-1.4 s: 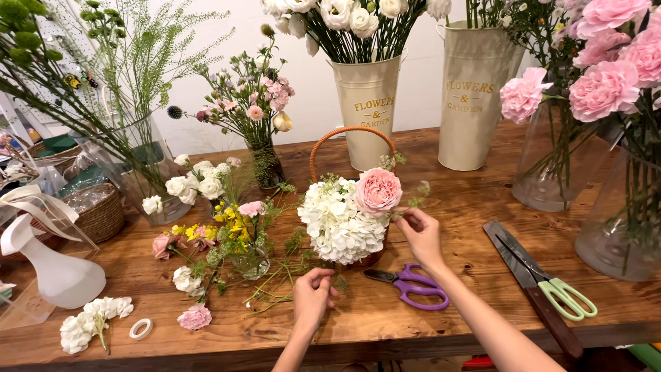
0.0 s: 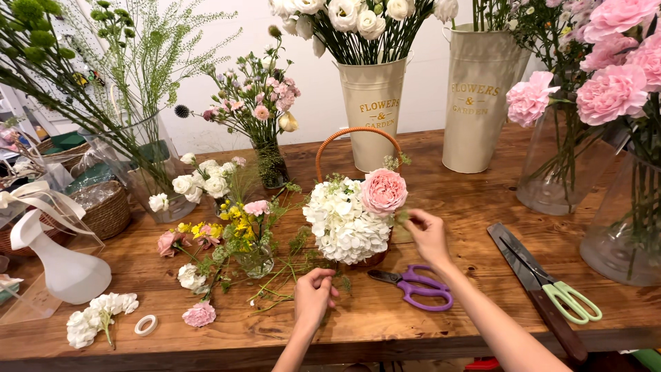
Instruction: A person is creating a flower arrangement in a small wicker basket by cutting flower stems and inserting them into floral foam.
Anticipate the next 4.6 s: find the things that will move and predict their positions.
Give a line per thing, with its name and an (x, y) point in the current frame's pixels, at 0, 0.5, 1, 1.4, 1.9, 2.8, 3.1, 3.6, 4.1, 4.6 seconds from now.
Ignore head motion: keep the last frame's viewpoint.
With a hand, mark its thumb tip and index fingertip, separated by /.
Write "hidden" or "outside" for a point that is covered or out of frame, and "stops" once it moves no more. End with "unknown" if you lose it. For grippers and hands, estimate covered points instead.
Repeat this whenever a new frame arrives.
left hand: (328, 278)/(338, 273) (328, 279)/(338, 274) (329, 281)/(339, 277) (327, 281)/(338, 277) (328, 281)/(337, 277) (325, 275)/(328, 265) (323, 272)/(314, 245) (334, 271)/(337, 260) (346, 300)/(342, 286) (331, 349)/(338, 284)
right hand: (401, 221)/(397, 214) (394, 218)/(393, 208) (396, 220)/(392, 211) (393, 220)/(389, 211) (394, 219)/(389, 205) (410, 228)/(412, 203) (402, 236)/(410, 210) (401, 242)/(403, 210) (414, 285)/(409, 265) (428, 302)/(403, 266)

